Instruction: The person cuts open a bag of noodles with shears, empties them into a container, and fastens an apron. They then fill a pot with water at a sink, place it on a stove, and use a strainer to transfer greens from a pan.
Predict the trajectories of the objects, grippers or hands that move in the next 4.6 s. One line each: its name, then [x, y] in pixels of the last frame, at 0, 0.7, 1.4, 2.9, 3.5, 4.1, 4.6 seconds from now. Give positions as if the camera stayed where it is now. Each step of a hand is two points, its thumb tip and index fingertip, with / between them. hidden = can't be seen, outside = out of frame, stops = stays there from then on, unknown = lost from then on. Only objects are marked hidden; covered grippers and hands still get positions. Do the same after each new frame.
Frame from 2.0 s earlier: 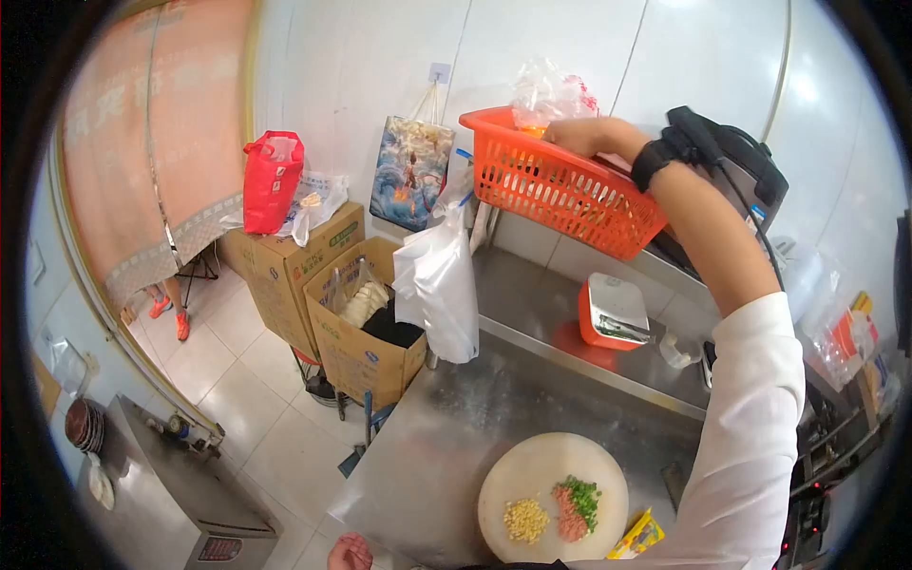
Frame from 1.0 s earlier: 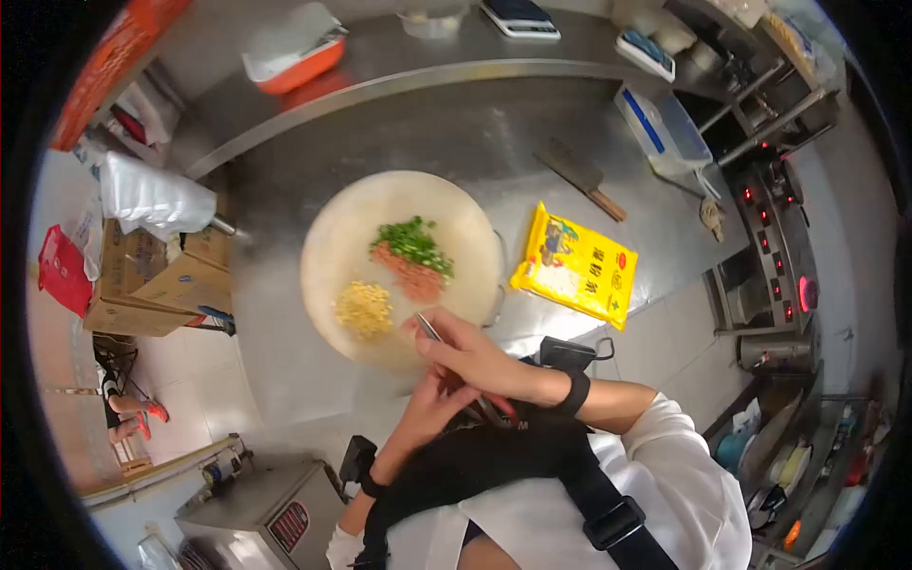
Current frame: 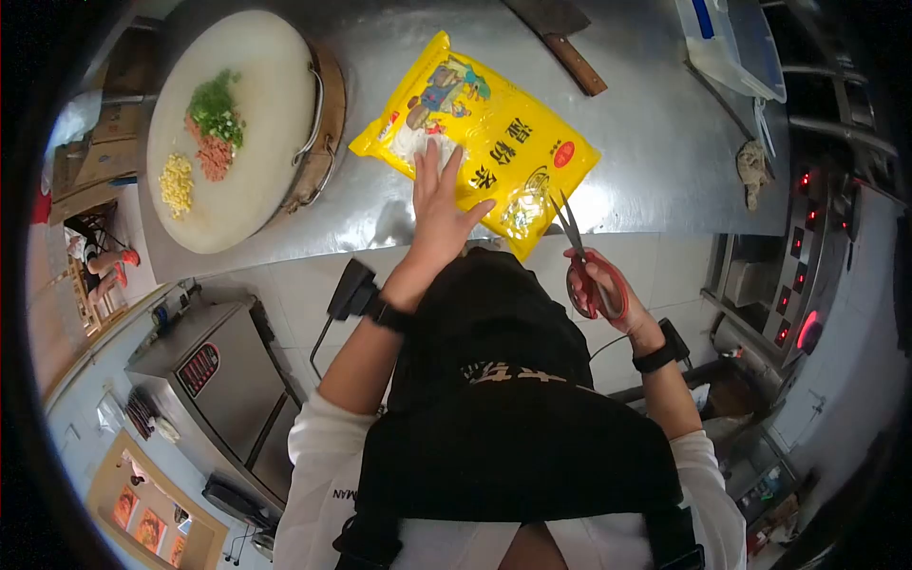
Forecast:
red-handled kitchen shears: [583, 262] [591, 256] [585, 241] [586, 206] [565, 195] [536, 167] [505, 145]
yellow noodle bag: [475, 145] [474, 140] hidden [478, 134] [478, 131] [475, 125] [469, 121]
right hand: [592, 262]/[567, 260] [597, 255]/[579, 262] [582, 249]/[571, 241] [586, 209]/[572, 214] [564, 198]/[549, 203] [536, 163]/[519, 173] [501, 131]/[478, 150]

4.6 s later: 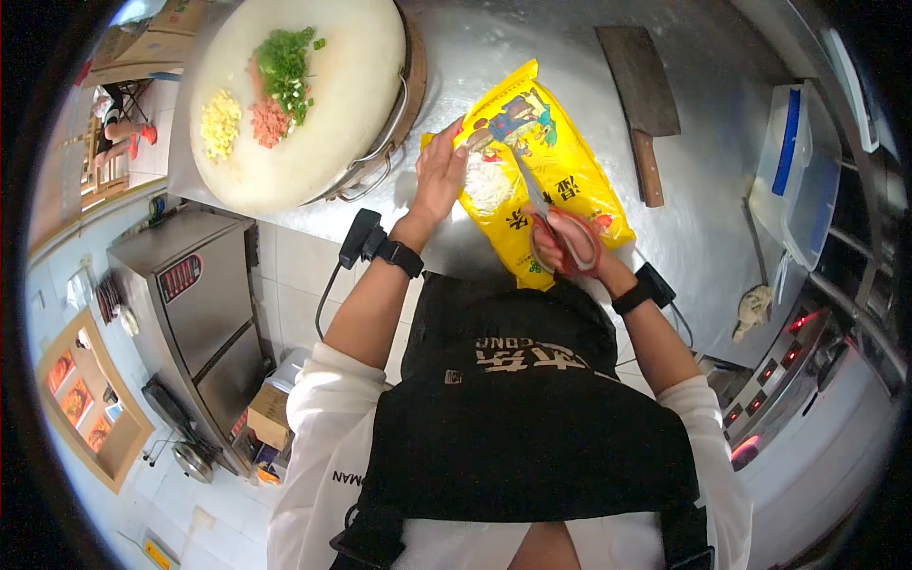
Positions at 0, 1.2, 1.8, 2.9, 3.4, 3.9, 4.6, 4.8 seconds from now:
red-handled kitchen shears: [550, 218] [516, 162] [535, 175] hidden hidden hidden hidden hidden
yellow noodle bag: [527, 174] [538, 168] [541, 176] [556, 252] [553, 266] [518, 217] [521, 211] [514, 218]
block of white noodles: hidden hidden hidden hidden [553, 252] [515, 217] [509, 213] [516, 224]
left hand: [462, 149]/[460, 123] [465, 150]/[463, 126] [466, 162]/[457, 130] [600, 319]/[588, 297] [544, 383]/[527, 371] [438, 248]/[421, 249] [482, 312]/[498, 304] [481, 334]/[488, 329]
right hand: [554, 214]/[526, 218] [518, 149]/[492, 165] [543, 158]/[533, 183] [548, 230]/[545, 174] [603, 164]/[602, 156] [578, 169]/[578, 163] [557, 275]/[572, 265] [590, 263]/[599, 254]

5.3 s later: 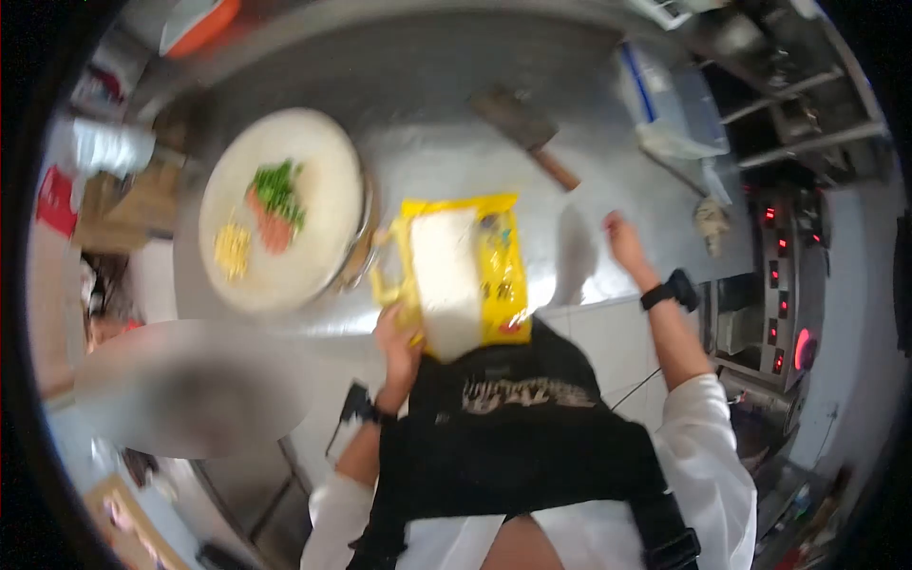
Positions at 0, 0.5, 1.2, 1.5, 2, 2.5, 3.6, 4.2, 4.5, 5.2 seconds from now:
yellow noodle bag: [459, 274] [453, 279] [474, 278] [479, 269] [501, 245] [508, 230] [501, 118] [584, 94] [641, 113] [548, 249]
block of white noodles: [446, 279] [424, 289] [438, 300] [441, 293] [460, 271] [498, 248] [595, 190] [726, 134] [730, 132] [716, 142]
clear plastic container with blue clips: [674, 100] [684, 101] [657, 145] stops
small clear bowl of noodles: hidden [719, 84] [719, 84] [668, 111] [733, 119] [701, 146] stops
left hand: [421, 336]/[419, 329] [412, 336]/[404, 325] [446, 323]/[444, 322] [450, 306]/[450, 302] [482, 264]/[490, 253] [502, 245]/[507, 240] [351, 122]/[372, 89] [533, 66]/[492, 68] [657, 100]/[639, 20] [534, 201]/[512, 200]
right hand: [614, 228]/[607, 226] [671, 125]/[673, 121] [649, 137]/[656, 135] [634, 143]/[631, 146] [734, 144]/[729, 144] [698, 153]/[693, 142] [667, 188]/[632, 158] [768, 161]/[745, 124] [777, 150]/[744, 112] [741, 131]/[721, 116]

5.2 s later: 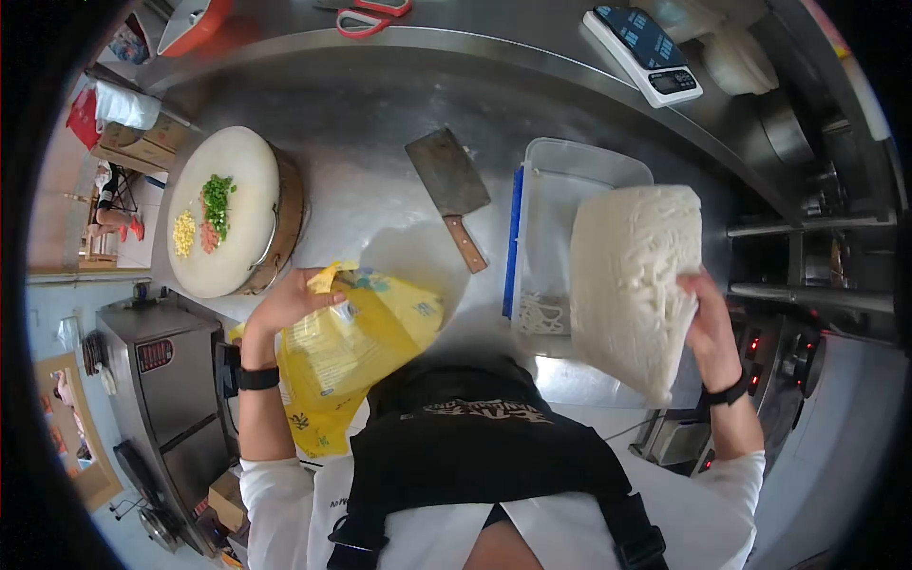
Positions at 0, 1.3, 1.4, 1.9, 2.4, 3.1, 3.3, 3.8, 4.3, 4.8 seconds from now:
yellow noodle bag: [349, 346] [397, 363] [396, 363] [392, 372] [388, 373] [391, 370] [377, 376] [451, 377] [408, 394] [396, 518]
block of white noodles: [636, 285] [576, 243] [576, 243] [576, 243] [557, 247] stops
clear plastic container with blue clips: [570, 242] [570, 242] [566, 247] [556, 256] [555, 257] [545, 254] stops
left hand: [346, 300]/[342, 288] [374, 352]/[370, 321] [377, 351]/[373, 320] [373, 362]/[368, 332] [369, 368]/[367, 337] [368, 370]/[364, 337] [341, 371]/[335, 338] [435, 380]/[445, 355] [378, 381]/[374, 349] [407, 477]/[342, 446]
right hand: [685, 281]/[673, 247] [513, 310]/[508, 299] [507, 308]/[501, 302] [534, 334]/[525, 332] [548, 305]/[533, 292] [541, 310]/[540, 308] [671, 281]/[671, 276] [545, 329]/[535, 315] [511, 402]/[487, 340] [422, 442]/[415, 398]

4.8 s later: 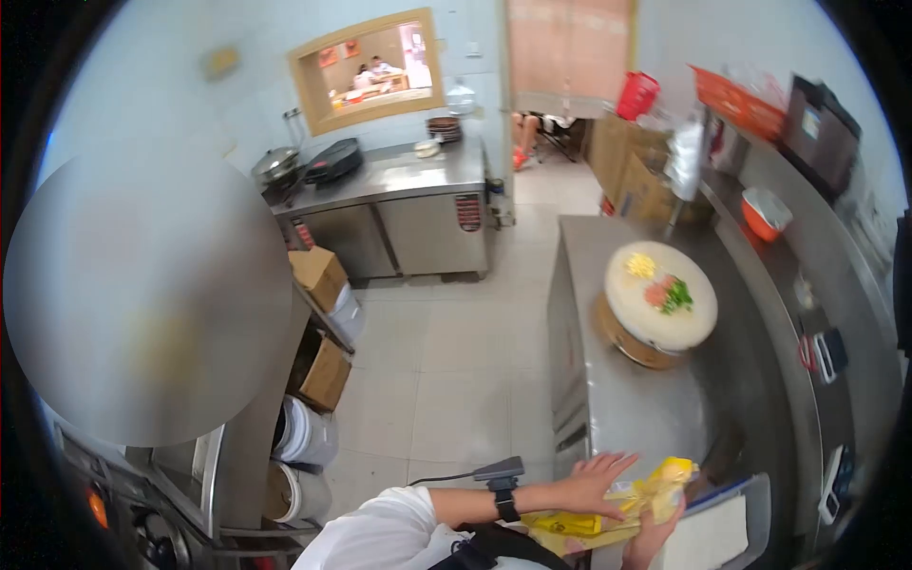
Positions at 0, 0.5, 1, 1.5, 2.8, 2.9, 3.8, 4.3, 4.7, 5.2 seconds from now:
yellow noodle bag: [624, 513] [317, 416] [228, 438] [259, 505] [244, 512] [244, 512] hidden hidden hidden hidden
left hand: [618, 510]/[632, 455] [326, 419]/[346, 420] [234, 439]/[222, 436] [300, 543]/[302, 543] outside outside outside outside outside outside
right hand: [641, 510]/[675, 490] [341, 446]/[337, 436] [230, 441]/[233, 434] [272, 496]/[273, 496] [270, 539]/[269, 540] [262, 561]/[262, 563] unknown

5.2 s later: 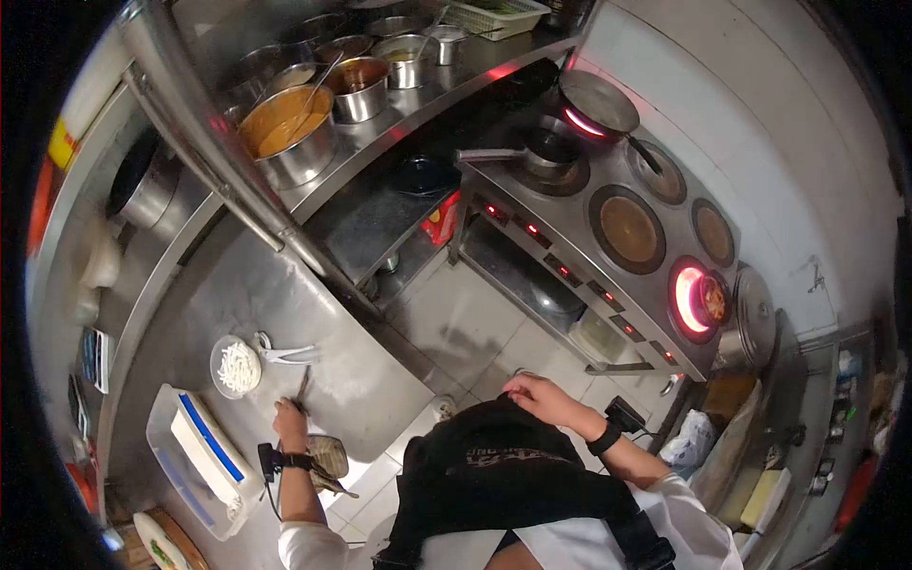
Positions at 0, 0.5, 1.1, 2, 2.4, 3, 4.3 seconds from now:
pair of long dark chopsticks: [295, 413] [375, 406] [674, 284] [676, 251] [734, 310] [747, 347] [763, 329]
left hand: [296, 409]/[287, 404] [402, 419]/[392, 393] [542, 263]/[541, 250] [507, 251]/[504, 244] [508, 244]/[511, 245] [526, 289]/[527, 285] [535, 287]/[536, 286]
right hand: [515, 397]/[509, 388] [529, 372]/[516, 363] [699, 278]/[692, 284] [713, 254]/[701, 253] [753, 293]/[739, 291] [755, 333]/[747, 330] [771, 313]/[761, 315]

